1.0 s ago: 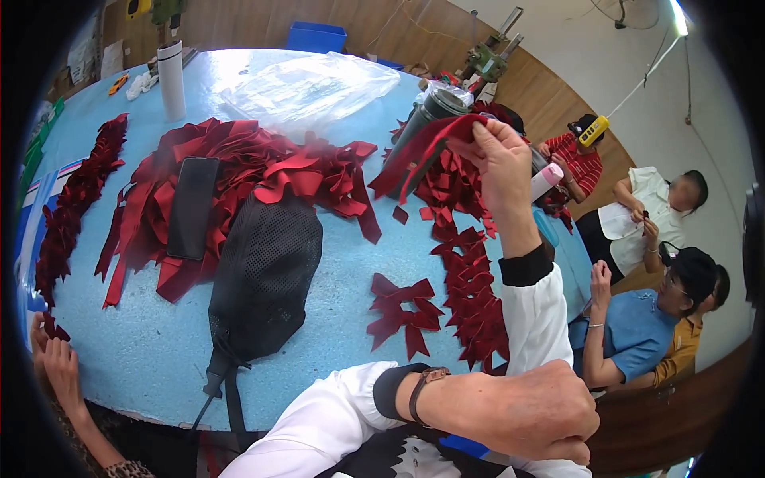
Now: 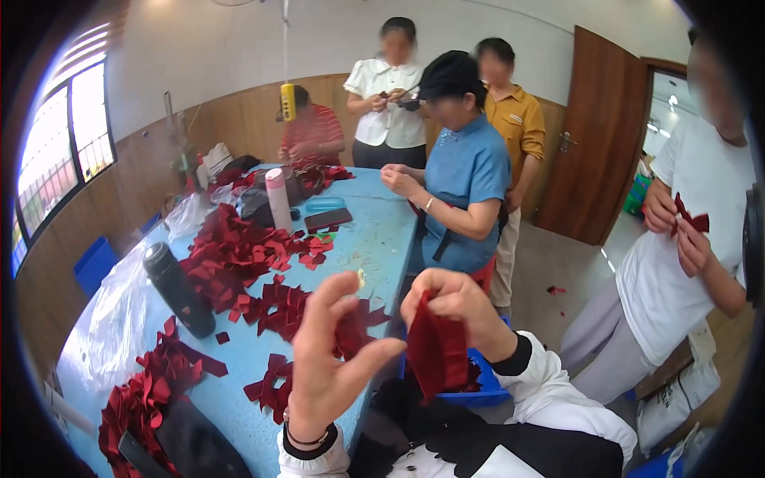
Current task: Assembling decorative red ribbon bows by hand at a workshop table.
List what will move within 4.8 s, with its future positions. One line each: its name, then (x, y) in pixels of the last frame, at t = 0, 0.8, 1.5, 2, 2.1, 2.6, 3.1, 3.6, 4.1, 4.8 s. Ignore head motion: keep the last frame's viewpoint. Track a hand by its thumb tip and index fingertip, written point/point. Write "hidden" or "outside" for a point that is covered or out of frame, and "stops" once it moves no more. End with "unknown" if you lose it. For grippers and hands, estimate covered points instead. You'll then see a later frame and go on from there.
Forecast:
red ribbon strip: (435, 347) (411, 337) (409, 356) (423, 347) (434, 347) (452, 379) (441, 357) (427, 352) (404, 347) (408, 335)
left hand: (396, 336)/(351, 279) (382, 335)/(389, 317) (390, 351)/(370, 354) (406, 370)/(379, 348) (415, 380)/(397, 344) (467, 373)/(452, 319) (449, 371)/(438, 342) (410, 355)/(403, 344) (383, 344)/(369, 337) (374, 340)/(364, 329)
right hand: (434, 302)/(421, 295) (422, 344)/(412, 329) (420, 357)/(410, 349) (447, 341)/(438, 327) (451, 339)/(443, 325) (451, 368)/(443, 357) (450, 358)/(442, 336) (448, 352)/(440, 338) (444, 343)/(439, 341) (450, 313)/(444, 315)

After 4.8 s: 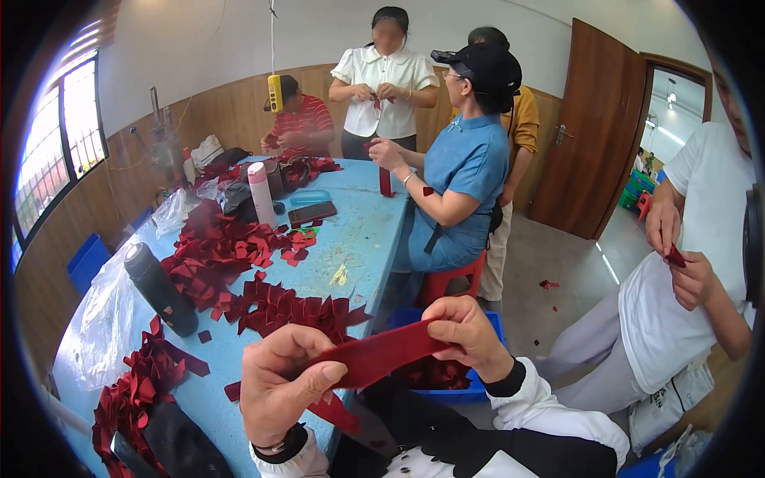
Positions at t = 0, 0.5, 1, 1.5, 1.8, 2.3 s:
red ribbon strip: (378, 354) (431, 368) (415, 369) (373, 378) (317, 377) (312, 381)
left hand: (335, 364)/(328, 349) (440, 394)/(440, 361) (420, 375)/(421, 368) (364, 367)/(373, 360) (295, 370)/(308, 364) (284, 376)/(295, 370)
right hand: (428, 327)/(422, 329) (453, 315)/(443, 319) (441, 330)/(436, 327) (416, 336)/(413, 348) (390, 396)/(393, 404) (399, 396)/(398, 403)

